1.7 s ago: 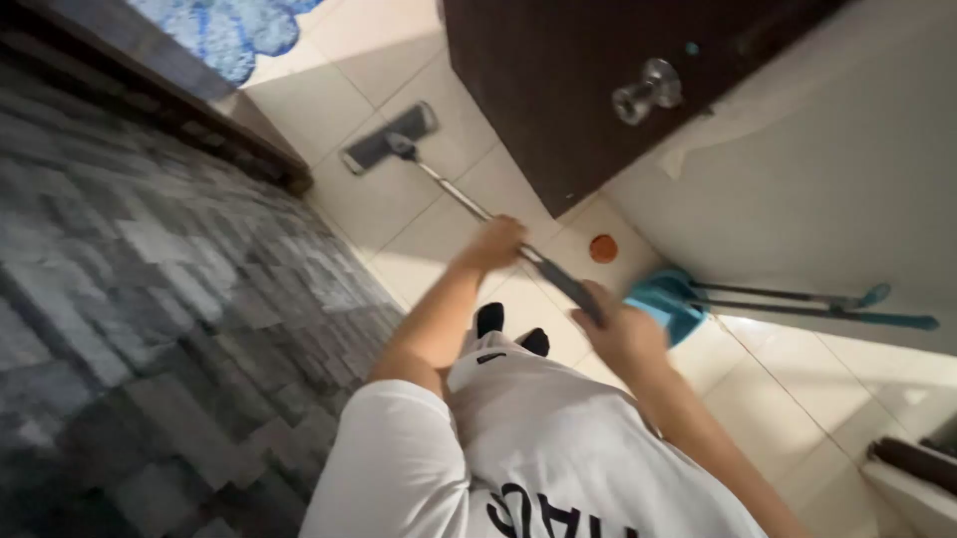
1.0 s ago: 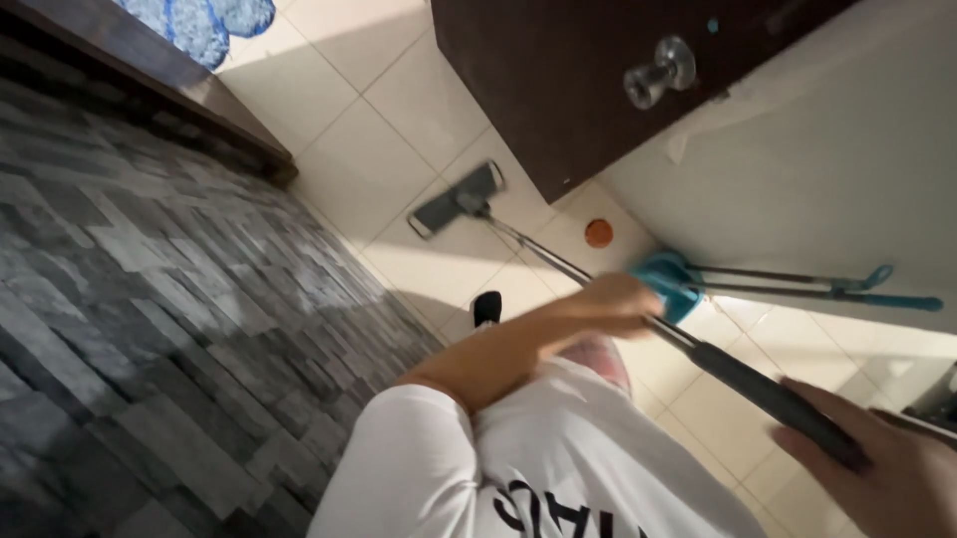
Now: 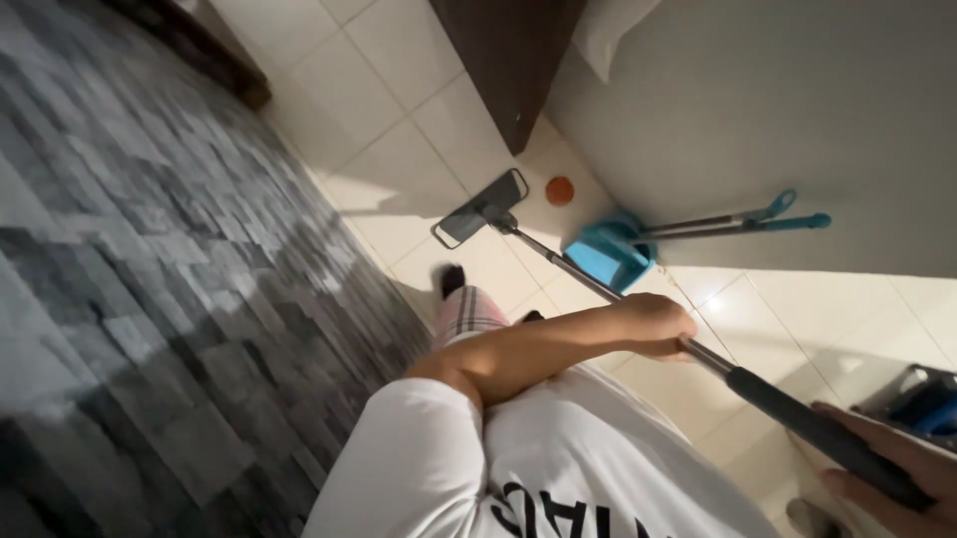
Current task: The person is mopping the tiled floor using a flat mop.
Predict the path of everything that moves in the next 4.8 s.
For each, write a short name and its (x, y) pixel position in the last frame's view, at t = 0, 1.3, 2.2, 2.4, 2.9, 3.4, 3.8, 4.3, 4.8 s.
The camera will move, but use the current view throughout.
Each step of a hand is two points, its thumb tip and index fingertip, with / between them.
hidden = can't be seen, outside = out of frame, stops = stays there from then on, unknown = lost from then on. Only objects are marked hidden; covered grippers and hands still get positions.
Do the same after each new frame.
flat mop with metal pole and grey grip: (586, 279) (467, 247) (485, 293) (569, 377) (603, 416) (651, 413) (680, 399) (706, 422) (692, 402)
left hand: (689, 356)/(673, 346) (549, 284)/(538, 290) (557, 309)/(533, 315) (644, 399)/(621, 398) (655, 429)/(647, 427) (716, 437)/(703, 436) (741, 424)/(734, 422) (763, 458)/(763, 460) (741, 432)/(742, 433)
right hand: (815, 466)/(816, 408) (604, 385)/(607, 334) (624, 409)/(613, 358) (754, 535)/(737, 475) outside/(776, 529) outside outside outside outside

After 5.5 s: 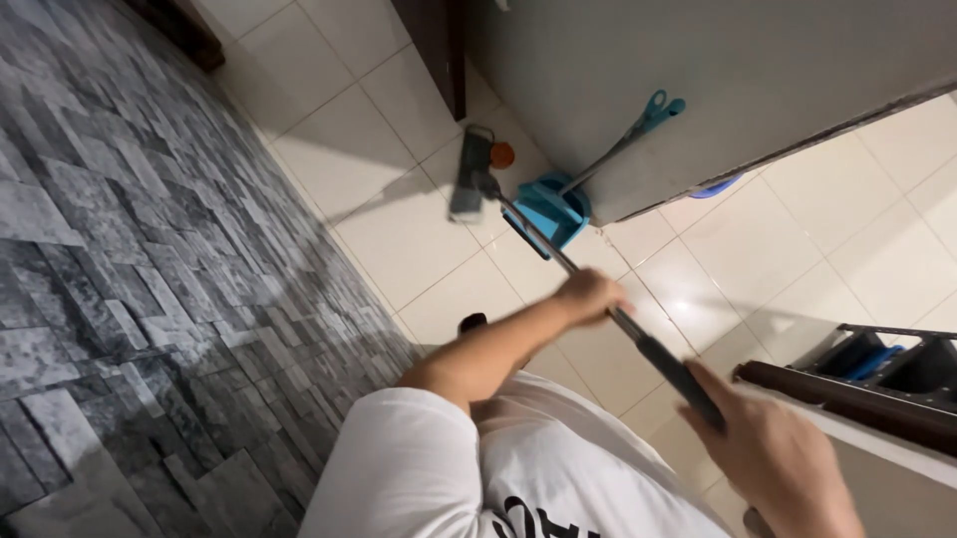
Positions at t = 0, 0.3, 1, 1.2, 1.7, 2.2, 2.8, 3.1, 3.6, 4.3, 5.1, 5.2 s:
flat mop with metal pole and grey grip: (553, 251) (548, 229) (515, 265) (472, 224) (516, 246) (507, 201) (516, 195) (534, 200) (537, 197) (522, 197) (506, 261) (496, 264)
left hand: (622, 303)/(622, 307) (626, 278)/(622, 283) (599, 314)/(584, 313) (544, 258)/(532, 268) (612, 292)/(607, 291) (589, 243)/(574, 249) (603, 236)/(589, 242) (619, 239)/(602, 246) (612, 237)/(601, 243) (598, 229)/(595, 248) (580, 306)/(583, 308) (588, 318)/(565, 316)
right hand: (678, 403)/(693, 364) (673, 365)/(693, 336) (670, 407)/(681, 365) (588, 329)/(597, 295) (685, 378)/(699, 342) (628, 323)/(652, 295) (637, 318)/(661, 286) (653, 325)/(679, 289) (648, 320)/(667, 289) (635, 314)/(658, 296) (647, 395)/(661, 359) (658, 412)/(670, 371)

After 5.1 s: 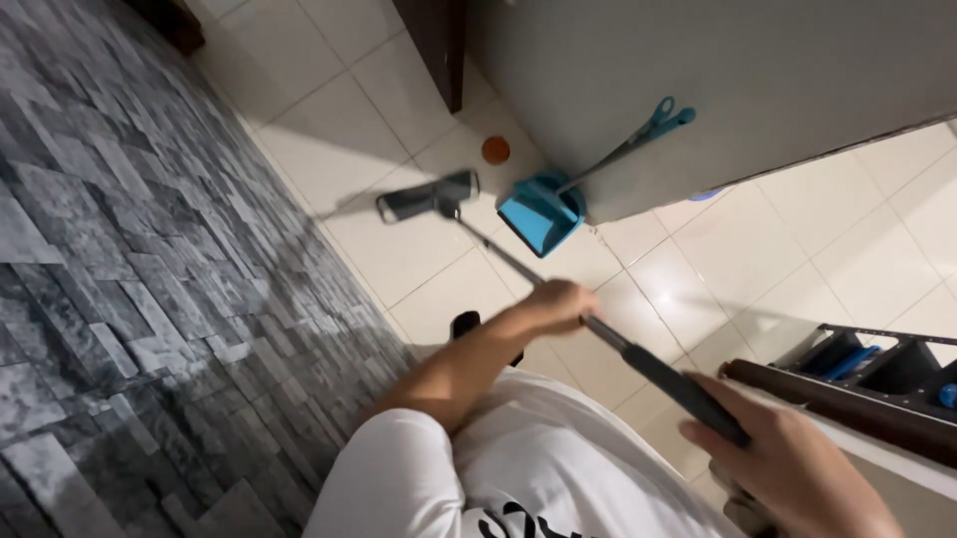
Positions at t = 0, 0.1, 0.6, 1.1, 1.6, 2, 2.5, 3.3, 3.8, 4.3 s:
flat mop with metal pole and grey grip: (522, 271) (511, 274) (435, 197) (562, 340) (593, 402) (524, 354) (642, 444) (645, 518) outside outside
left hand: (593, 316)/(596, 317) (602, 329)/(578, 326) (494, 240)/(496, 242) (635, 361)/(633, 360) (641, 393)/(638, 397) (552, 360)/(553, 356) (742, 495)/(732, 495) (673, 497)/(676, 497) outside outside
right hand: (676, 420)/(688, 381) (685, 437)/(694, 392) (553, 316)/(562, 286) (771, 486)/(749, 426) outside/(760, 484) (678, 497)/(663, 448) outside outside outside outside

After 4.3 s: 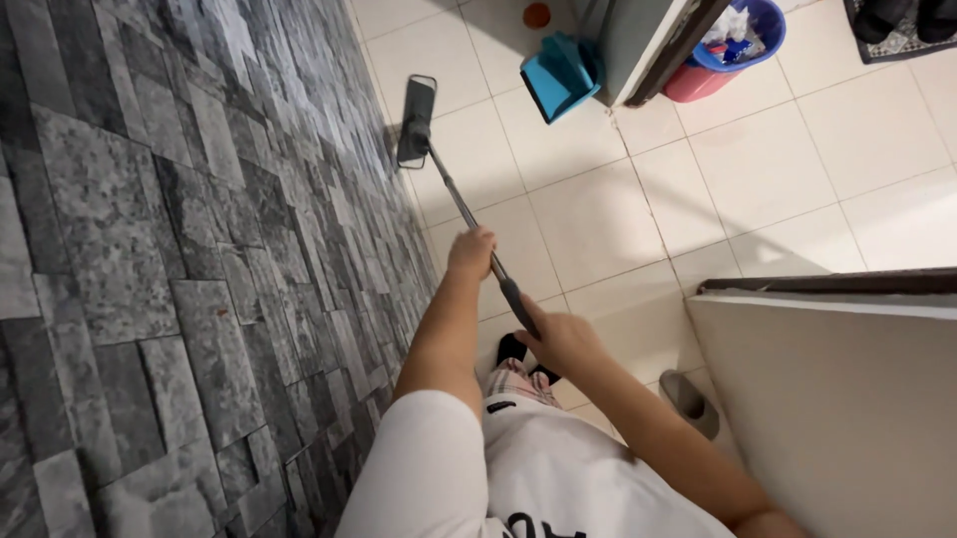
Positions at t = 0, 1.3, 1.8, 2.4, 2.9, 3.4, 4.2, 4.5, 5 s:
flat mop with metal pole and grey grip: (462, 206) (529, 249) (568, 272) (549, 272) (781, 430) (832, 427) (780, 421) (775, 398) (817, 381)
left hand: (491, 254)/(494, 254) (605, 298)/(599, 293) (635, 328)/(638, 326) (593, 321)/(589, 313) (783, 491)/(793, 489) (816, 499)/(827, 494) (749, 479)/(750, 468) (748, 456)/(748, 451) (806, 445)/(800, 437)
right hand: (523, 336)/(523, 291) (663, 392)/(663, 371) (709, 433)/(722, 401) (643, 443)/(648, 410) outside outside/(841, 533) outside outside (751, 534)/(765, 500)

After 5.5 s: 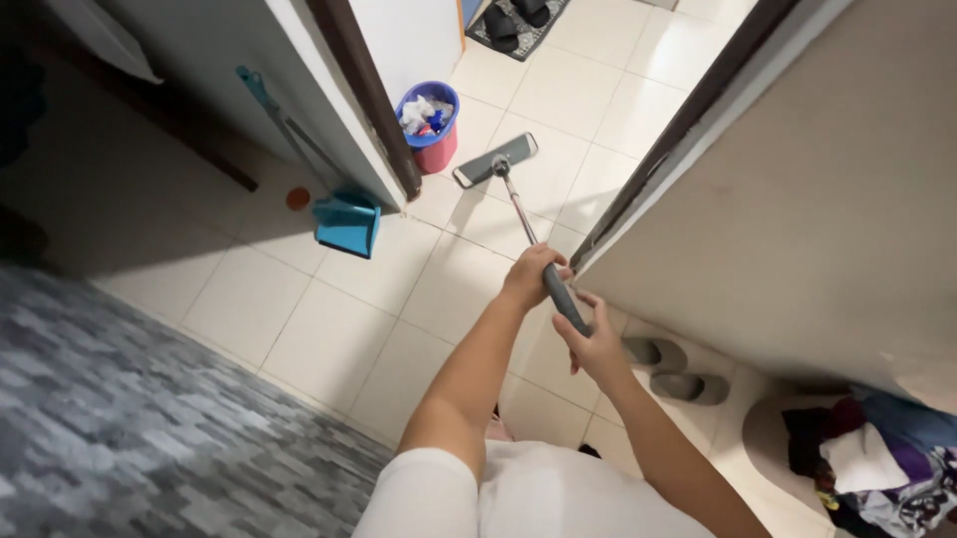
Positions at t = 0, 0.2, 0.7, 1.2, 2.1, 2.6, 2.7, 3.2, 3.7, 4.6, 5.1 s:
flat mop with metal pole and grey grip: (526, 227) (528, 212) (520, 201) (498, 87) outside outside outside outside outside (562, 8) (552, 88)
left hand: (568, 272)/(561, 262) (578, 267)/(578, 263) (569, 282)/(573, 277) (524, 162)/(520, 153) (548, 72)/(528, 67) (532, 22)/(516, 17) (549, 26)/(534, 27) (546, 50)/(558, 47) (562, 52)/(568, 47) (538, 83)/(543, 85) (530, 174)/(538, 173)
right hand: (558, 316)/(570, 308) (574, 309)/(581, 283) (557, 312)/(565, 290) (495, 175)/(517, 159) (532, 45)/(527, 53) outside/(515, 9) (526, 6)/(536, 19) (544, 33)/(568, 39) (551, 19)/(572, 33) (508, 56)/(534, 57) (513, 140)/(538, 155)

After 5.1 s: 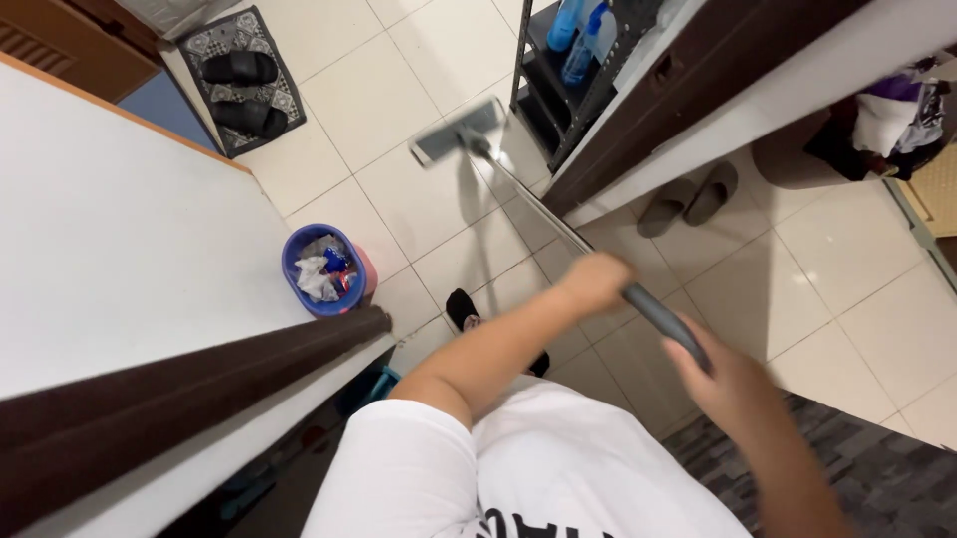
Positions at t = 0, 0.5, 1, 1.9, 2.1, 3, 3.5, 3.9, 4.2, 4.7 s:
flat mop with metal pole and grey grip: (553, 221) (605, 306) (553, 286) (403, 133) (340, 55) outside outside (430, 69) outside outside
left hand: (619, 300)/(624, 291) (709, 391)/(718, 384) (639, 358)/(634, 353) (502, 191)/(498, 181) (421, 112)/(419, 107) (388, 69)/(394, 53) (422, 41)/(424, 37) (520, 138)/(530, 123) (479, 75)/(485, 56) outside
right hand: (668, 345)/(678, 318) (804, 481)/(812, 426) (685, 424)/(690, 384) (489, 217)/(493, 183) (401, 130)/(401, 98) (369, 61)/(379, 30) (401, 28)/outside (557, 182)/(564, 134) (471, 75)/(489, 49) outside

